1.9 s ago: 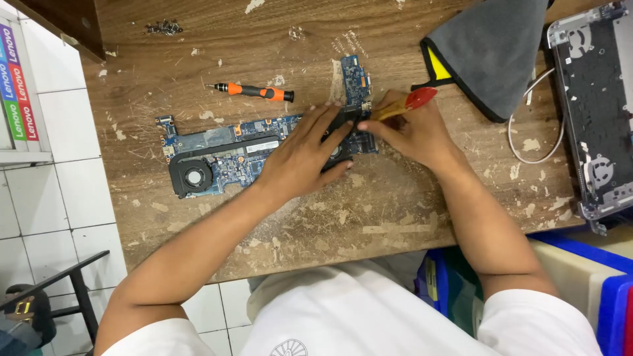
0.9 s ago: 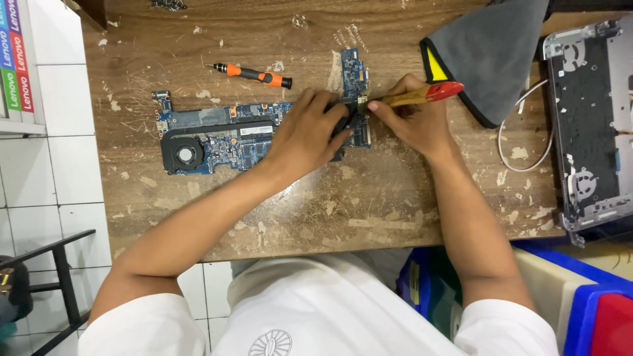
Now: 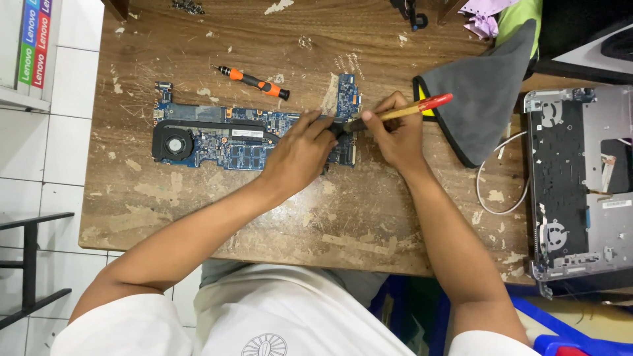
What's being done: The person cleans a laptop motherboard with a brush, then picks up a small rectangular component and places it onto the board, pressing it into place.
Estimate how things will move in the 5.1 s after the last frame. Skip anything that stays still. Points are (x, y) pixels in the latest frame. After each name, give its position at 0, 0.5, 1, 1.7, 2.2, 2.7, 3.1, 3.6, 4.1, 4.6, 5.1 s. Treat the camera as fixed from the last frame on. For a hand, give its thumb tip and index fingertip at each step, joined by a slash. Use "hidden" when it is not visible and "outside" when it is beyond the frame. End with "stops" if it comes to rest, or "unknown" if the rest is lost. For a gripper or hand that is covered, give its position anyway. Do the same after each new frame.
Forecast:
wooden brush with red-tipped handle: (396, 114) (393, 117) (393, 116) (398, 125) (380, 141) (367, 147) (364, 145) (372, 139) (365, 140) stops
left hand: (333, 142)/(331, 137) (332, 142)/(328, 135) (327, 132)/(324, 133) (332, 149)/(320, 141) (329, 138)/(319, 138) (331, 133)/(319, 136) (332, 133)/(319, 138) (332, 132)/(318, 135) (332, 131)/(318, 137) (332, 132)/(321, 135) (329, 126)/(322, 134)
right hand: (365, 109)/(375, 111) (359, 113)/(369, 116) (359, 114)/(369, 117) (361, 124)/(374, 127) (344, 142)/(359, 141) (330, 143)/(348, 145) (331, 137)/(347, 145) (352, 122)/(363, 135) (341, 136)/(362, 147) (334, 142)/(341, 142) (333, 143)/(344, 147)

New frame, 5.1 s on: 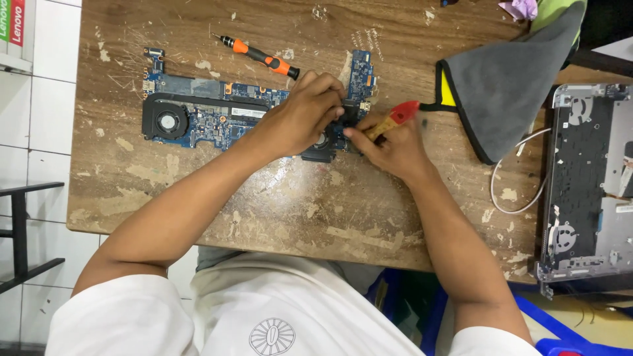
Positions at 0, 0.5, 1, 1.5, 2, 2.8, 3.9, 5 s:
wooden brush with red-tipped handle: (381, 127) (416, 113) (392, 118) (408, 111) (394, 128) (364, 141) (383, 128) (414, 111)
left hand: (342, 110)/(334, 118) (345, 124)/(346, 113) (343, 129)/(347, 126) (332, 129)/(326, 133) (330, 115)/(330, 122) (327, 117)/(324, 124) (323, 113)/(325, 123) (329, 114)/(328, 125)
right hand: (346, 129)/(357, 135) (378, 101)/(383, 115) (362, 105)/(375, 119) (378, 97)/(385, 112) (353, 128)/(358, 120) (339, 134)/(356, 150) (353, 119)/(359, 123) (379, 99)/(381, 103)

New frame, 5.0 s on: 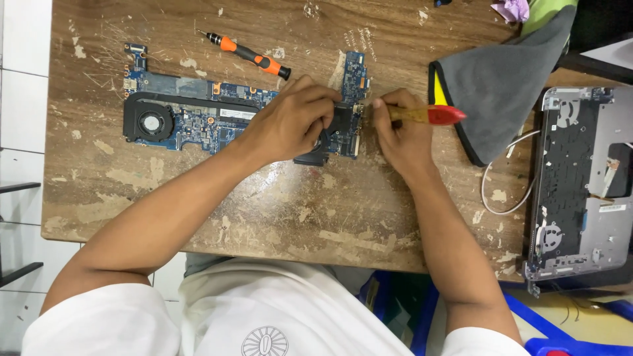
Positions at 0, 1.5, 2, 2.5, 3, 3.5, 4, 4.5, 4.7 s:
wooden brush with red-tipped handle: (408, 115) (393, 99) (387, 71) (385, 83) (391, 81) (378, 72) (404, 60) (394, 67) (405, 55)
right hand: (373, 102)/(374, 106) (355, 99)/(358, 100) (362, 70)/(366, 70) (356, 82)/(367, 87) (354, 81)/(353, 84) (348, 67)/(351, 71) (365, 49)/(363, 51) (355, 61)/(352, 51) (377, 42)/(382, 46)

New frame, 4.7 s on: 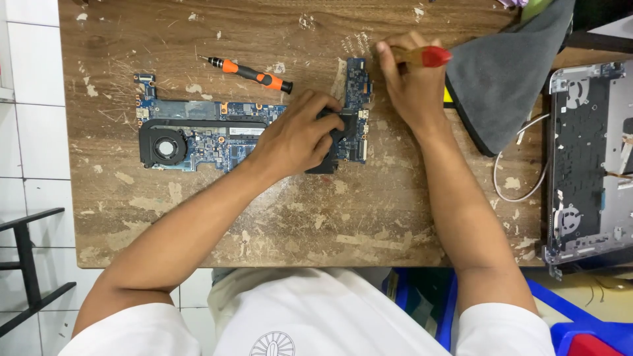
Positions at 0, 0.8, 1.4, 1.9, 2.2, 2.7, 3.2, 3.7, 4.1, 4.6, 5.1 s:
wooden brush with red-tipped handle: (407, 55) (434, 46) (413, 53) (397, 56) (398, 55) (411, 63) (395, 69) (394, 59) (389, 64) (397, 76) (382, 81)
right hand: (377, 46)/(382, 49) (400, 45)/(395, 43) (376, 59)/(369, 58) (367, 54)/(370, 58) (364, 57)/(368, 65) (374, 58)/(379, 63) (367, 67)/(362, 69) (372, 60)/(371, 77) (370, 63)/(369, 73) (365, 71)/(371, 75) (363, 75)/(367, 84)

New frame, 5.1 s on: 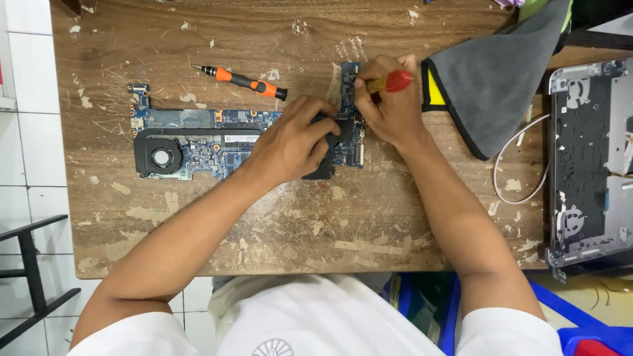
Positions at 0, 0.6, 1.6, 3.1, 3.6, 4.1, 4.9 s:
wooden brush with red-tipped handle: (377, 85) (375, 85) (386, 88) (381, 92) (394, 95) (389, 106) (388, 96)
right hand: (358, 79)/(362, 88) (356, 81)/(364, 95) (359, 93)/(364, 103) (361, 96)/(357, 101) (368, 93)/(361, 98) (359, 101)/(354, 105) (363, 93)/(361, 102)

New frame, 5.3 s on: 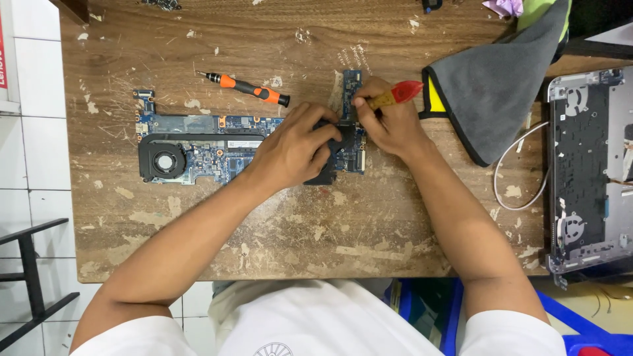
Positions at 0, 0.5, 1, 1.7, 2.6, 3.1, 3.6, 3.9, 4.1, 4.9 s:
wooden brush with red-tipped handle: (382, 100) (379, 93) (384, 88) (378, 84) (376, 87) (381, 92) (380, 87) (386, 89) (394, 76) (395, 86)
right hand: (358, 100)/(354, 103) (355, 90)/(353, 87) (356, 86)/(358, 77) (351, 95)/(352, 92) (353, 87)/(354, 81) (352, 95)/(349, 87) (354, 93)/(351, 92) (358, 91)/(353, 91) (370, 83)/(368, 87) (366, 86)/(361, 89)

